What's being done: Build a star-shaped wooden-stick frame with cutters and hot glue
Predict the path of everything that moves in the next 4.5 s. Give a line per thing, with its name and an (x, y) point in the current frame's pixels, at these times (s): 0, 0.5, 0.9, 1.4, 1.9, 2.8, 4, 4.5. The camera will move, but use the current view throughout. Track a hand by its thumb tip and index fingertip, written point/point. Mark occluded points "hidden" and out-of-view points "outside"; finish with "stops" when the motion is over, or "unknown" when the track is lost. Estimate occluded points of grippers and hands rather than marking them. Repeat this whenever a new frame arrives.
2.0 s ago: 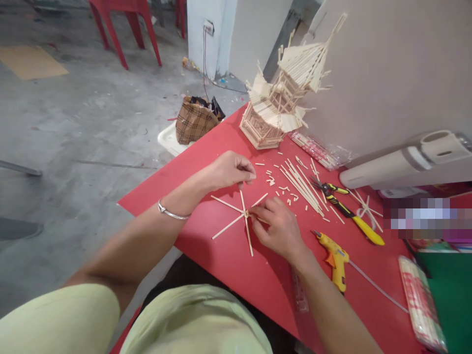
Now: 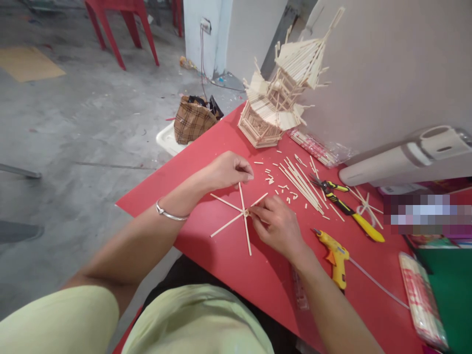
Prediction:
left hand: (249, 179)/(251, 182) (239, 193)/(243, 194) (231, 201)/(232, 204) stops

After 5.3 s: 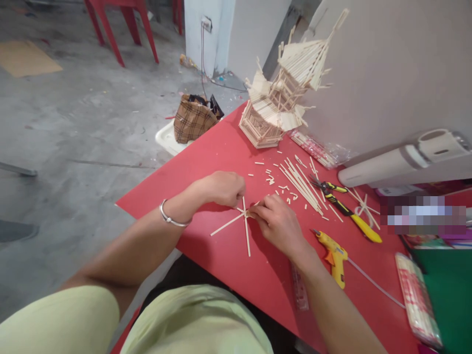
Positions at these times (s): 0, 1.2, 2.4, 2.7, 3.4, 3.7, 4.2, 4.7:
short wooden stick piece: hidden (299, 198) (253, 195) (258, 194) (246, 211) hidden hidden hidden
left hand: (232, 202)/(229, 205) (253, 182)/(251, 187) (248, 195)/(246, 201) (258, 197)/(251, 198) (248, 190)/(241, 195) (245, 193)/(242, 198) stops
right hand: (252, 212)/(249, 214) (303, 201)/(299, 201) (255, 198)/(254, 200) (262, 195)/(259, 196) (246, 210)/(244, 213) (247, 211)/(245, 214) (246, 212)/(244, 215) (250, 214)/(246, 214)

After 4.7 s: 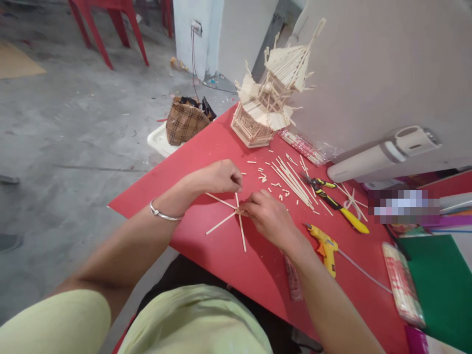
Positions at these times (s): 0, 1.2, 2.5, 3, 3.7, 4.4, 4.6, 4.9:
left hand: (236, 190)/(238, 195) (238, 211)/(240, 214) (236, 211)/(238, 214) stops
right hand: (243, 211)/(240, 212) (247, 228)/(244, 232) (247, 228)/(243, 232) (247, 228)/(244, 232) (246, 228)/(243, 231) (247, 229)/(243, 232) (247, 228)/(243, 231) (251, 228)/(246, 228)

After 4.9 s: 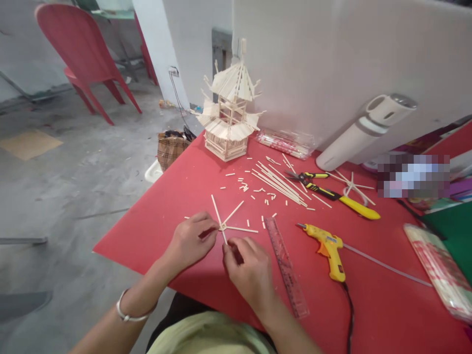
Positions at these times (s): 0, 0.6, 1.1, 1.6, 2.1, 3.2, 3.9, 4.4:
short wooden stick piece: hidden (270, 192) (241, 202) (209, 218) (214, 226) stops
left hand: (213, 229)/(219, 232) (203, 219)/(207, 223) (207, 221)/(211, 222) (208, 220)/(208, 226) (214, 229)/(212, 235) (205, 216)/(207, 222) (202, 219)/(207, 224) (207, 232)/(206, 242)
right hand: (231, 245)/(228, 246) (273, 190)/(272, 192) (244, 200)/(245, 205) (214, 216)/(212, 223) (217, 227)/(214, 220) (223, 225)/(217, 230) (219, 227)/(215, 232) (222, 224)/(220, 225)

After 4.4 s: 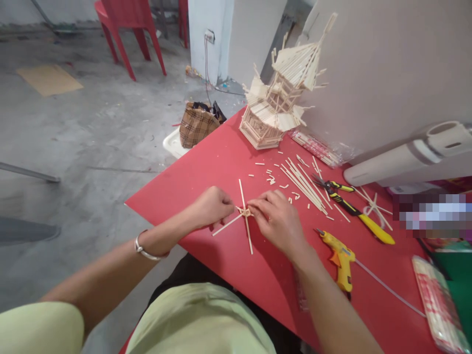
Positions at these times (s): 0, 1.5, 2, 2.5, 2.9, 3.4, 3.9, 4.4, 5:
left hand: (233, 212)/(231, 220) (243, 209)/(235, 216) (244, 209)/(236, 211) (243, 209)/(238, 210) (246, 210)/(237, 213) (244, 209)/(232, 214) (253, 205)/(236, 208) (292, 188)/(291, 190) (289, 188)/(288, 190)
right hand: (253, 208)/(248, 208) (254, 251)/(246, 245) (246, 254)/(244, 245) (245, 252)/(243, 245) (243, 252)/(239, 242) (242, 249)/(237, 243) (240, 247)/(239, 241) (271, 248)/(268, 242) (285, 245)/(277, 238)

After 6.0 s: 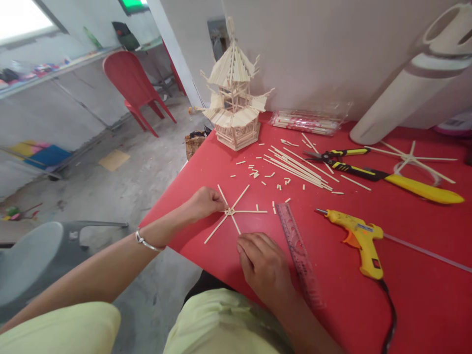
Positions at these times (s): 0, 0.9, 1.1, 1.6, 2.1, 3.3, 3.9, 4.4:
left hand: (229, 209)/(224, 212) (228, 209)/(224, 211) (230, 208)/(221, 211) (227, 208)/(222, 211) (270, 180)/(269, 183) (261, 167)/(258, 172) (281, 175)/(280, 179) (254, 180)/(251, 183)
right hand: (245, 247)/(235, 244) (244, 247)/(234, 241) (245, 247)/(234, 241) (245, 246)/(234, 240) (248, 243)/(238, 237) (253, 239)/(245, 233) stops

